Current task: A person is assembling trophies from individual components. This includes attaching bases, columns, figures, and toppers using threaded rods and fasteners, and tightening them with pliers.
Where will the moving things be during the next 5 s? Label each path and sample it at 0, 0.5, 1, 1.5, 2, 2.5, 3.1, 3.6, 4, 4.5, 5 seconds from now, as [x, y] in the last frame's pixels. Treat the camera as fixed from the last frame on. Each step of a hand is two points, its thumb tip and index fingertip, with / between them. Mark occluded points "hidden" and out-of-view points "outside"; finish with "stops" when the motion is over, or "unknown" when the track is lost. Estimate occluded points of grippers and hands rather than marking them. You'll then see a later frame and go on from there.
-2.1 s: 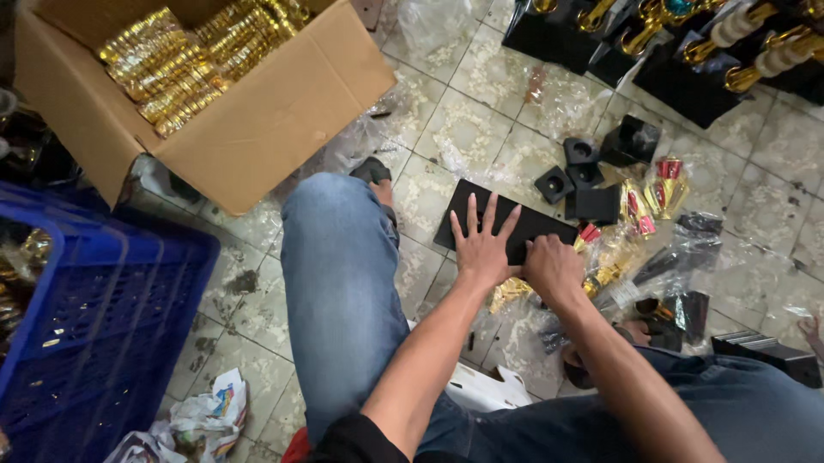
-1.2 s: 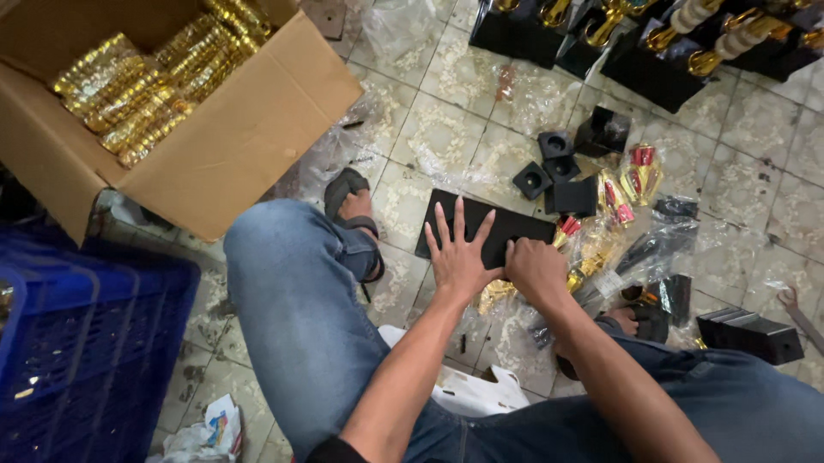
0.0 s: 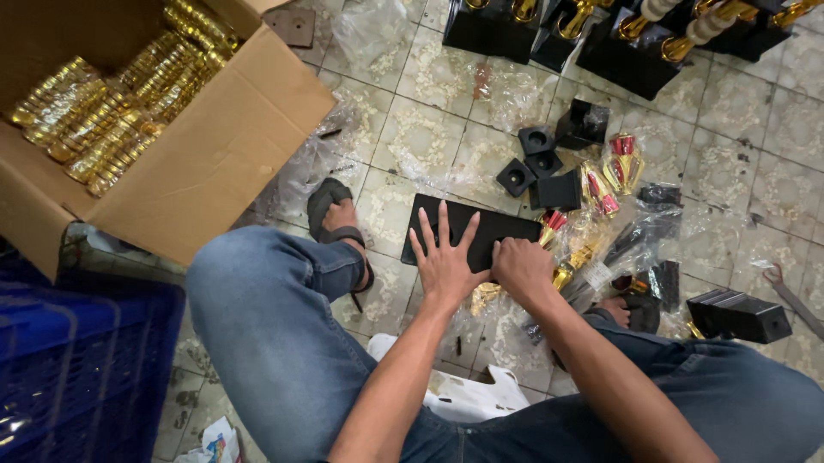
left hand: [495, 279]/[479, 220] [498, 283]/[480, 223] [495, 279]/[478, 223] [501, 281]/[481, 222] [496, 283]/[480, 224] [499, 282]/[482, 221] [503, 281]/[482, 219] [500, 277]/[485, 221] [488, 266]/[467, 225] [474, 264]/[434, 216] [475, 262]/[435, 212]
right hand: [496, 253]/[508, 269] [497, 260]/[505, 259] [497, 260]/[497, 259] [499, 269]/[499, 258] [487, 280]/[503, 255] [486, 272]/[505, 266] [507, 272]/[505, 259] [494, 263]/[508, 269] [498, 256]/[508, 265] [521, 270]/[501, 255] [481, 247]/[474, 229]

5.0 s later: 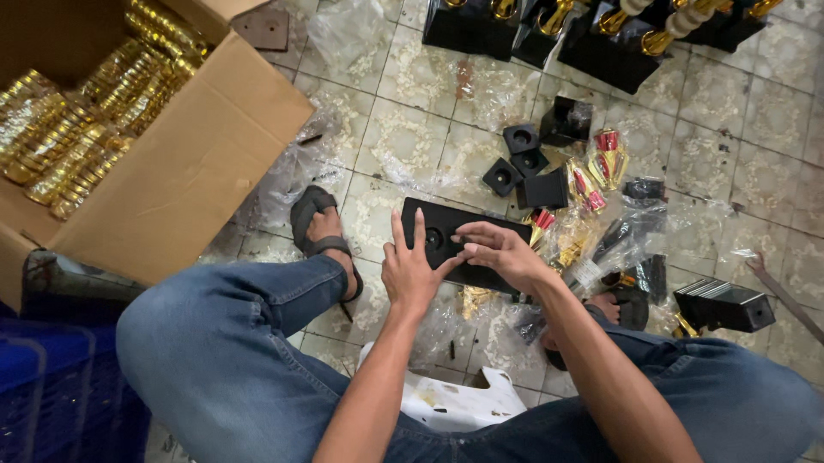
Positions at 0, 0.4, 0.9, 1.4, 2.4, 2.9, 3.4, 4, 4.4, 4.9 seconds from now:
small dark metal tool: [457, 239] [450, 238] [437, 237] [431, 240] [438, 240] [432, 241] stops
left hand: [463, 268]/[420, 219] [464, 266]/[421, 217] [454, 264]/[420, 217] [442, 266]/[409, 217] [449, 267]/[411, 215] [438, 263]/[410, 215] stops
right hand: [468, 254]/[460, 235] [455, 256]/[451, 234] [443, 254]/[434, 236] [439, 253]/[433, 240] [440, 254]/[439, 239] [438, 249]/[432, 239] stops

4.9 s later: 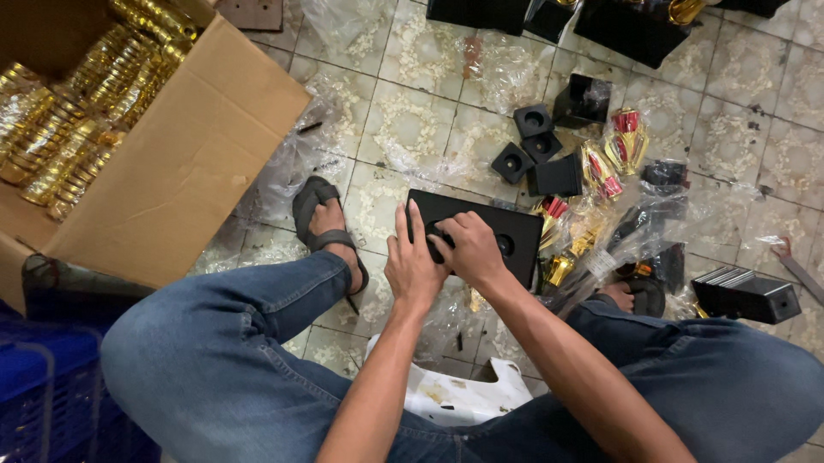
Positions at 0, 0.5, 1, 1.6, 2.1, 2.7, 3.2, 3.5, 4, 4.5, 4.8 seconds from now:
left hand: [438, 257]/[412, 210] [445, 262]/[413, 210] [433, 252]/[411, 209] [435, 253]/[413, 214] [442, 261]/[412, 209] [452, 259]/[414, 213] [456, 262]/[414, 212] [437, 255]/[413, 213] [442, 256]/[414, 212] [444, 257]/[413, 213] [450, 259]/[414, 211]
right hand: [439, 241]/[441, 234] [443, 243]/[437, 231] [439, 245]/[440, 239] [433, 242]/[450, 249] [446, 245]/[445, 238] [438, 242]/[446, 237] [443, 244]/[438, 233] [431, 245]/[451, 247] [434, 242]/[450, 246] [435, 244]/[446, 241] [445, 244]/[434, 230]

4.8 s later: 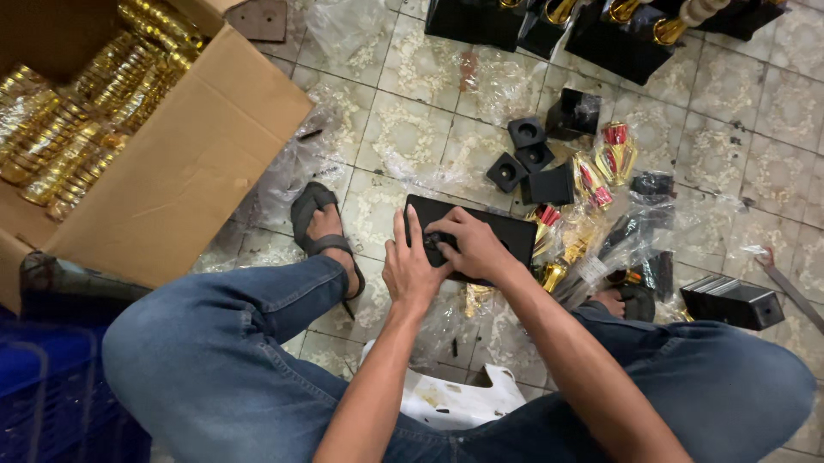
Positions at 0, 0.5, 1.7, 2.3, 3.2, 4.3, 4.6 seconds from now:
right hand: [442, 248]/[431, 234] [441, 245]/[430, 233] [439, 250]/[437, 243] [442, 247]/[434, 243] [439, 254]/[435, 240] [434, 247]/[447, 250] [437, 250]/[440, 246]

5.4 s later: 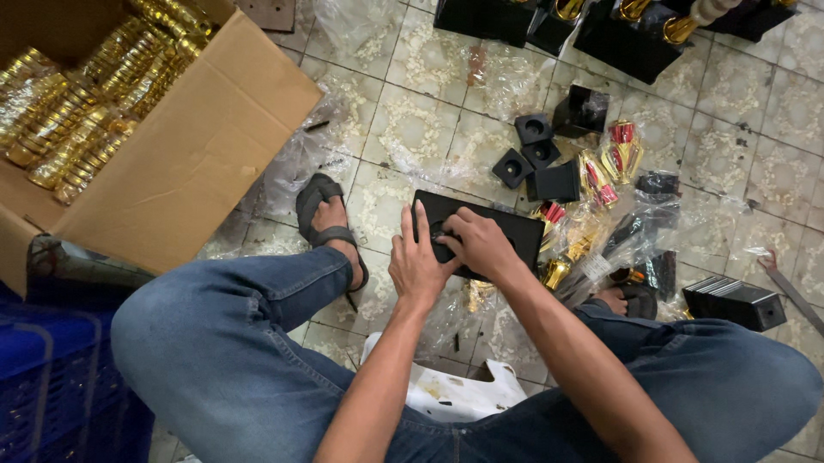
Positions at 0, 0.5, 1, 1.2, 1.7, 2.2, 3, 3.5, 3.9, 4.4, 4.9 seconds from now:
left hand: [460, 263]/[420, 212] [445, 261]/[419, 211] [436, 244]/[416, 214] [439, 255]/[418, 214] [434, 245]/[416, 216] [446, 277]/[420, 213] [451, 276]/[419, 217] [438, 265]/[415, 216] [457, 276]/[419, 217] [437, 269]/[415, 217] [457, 274]/[419, 216]
right hand: [446, 242]/[449, 238] [440, 243]/[449, 241] [437, 240]/[452, 249] [439, 248]/[447, 243] [434, 244]/[450, 259] [448, 254]/[447, 246] [440, 259]/[443, 249] [431, 242]/[446, 259] [437, 266]/[444, 243] [435, 243]/[446, 262] [434, 283]/[442, 241]

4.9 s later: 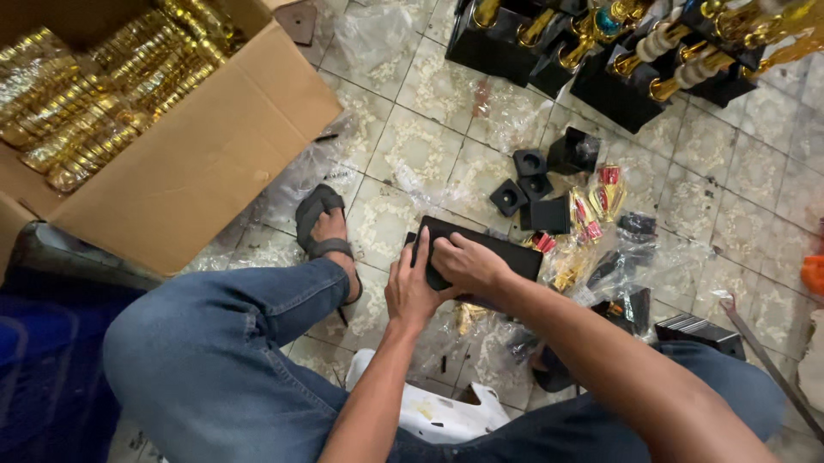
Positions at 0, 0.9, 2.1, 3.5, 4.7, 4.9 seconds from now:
black trophy base with two gold columns: [475, 265] [476, 266] [481, 263] [601, 220] [619, 201] [622, 209]
left hand: [457, 297]/[426, 237] [458, 302]/[427, 241] [434, 268]/[426, 236] [624, 241]/[609, 202] [594, 195]/[580, 190] [591, 196]/[588, 186]
right hand: [432, 304]/[443, 263] [431, 298]/[448, 267] [482, 317]/[457, 245] [592, 258]/[589, 250] [657, 229]/[666, 192] [679, 233]/[656, 202]

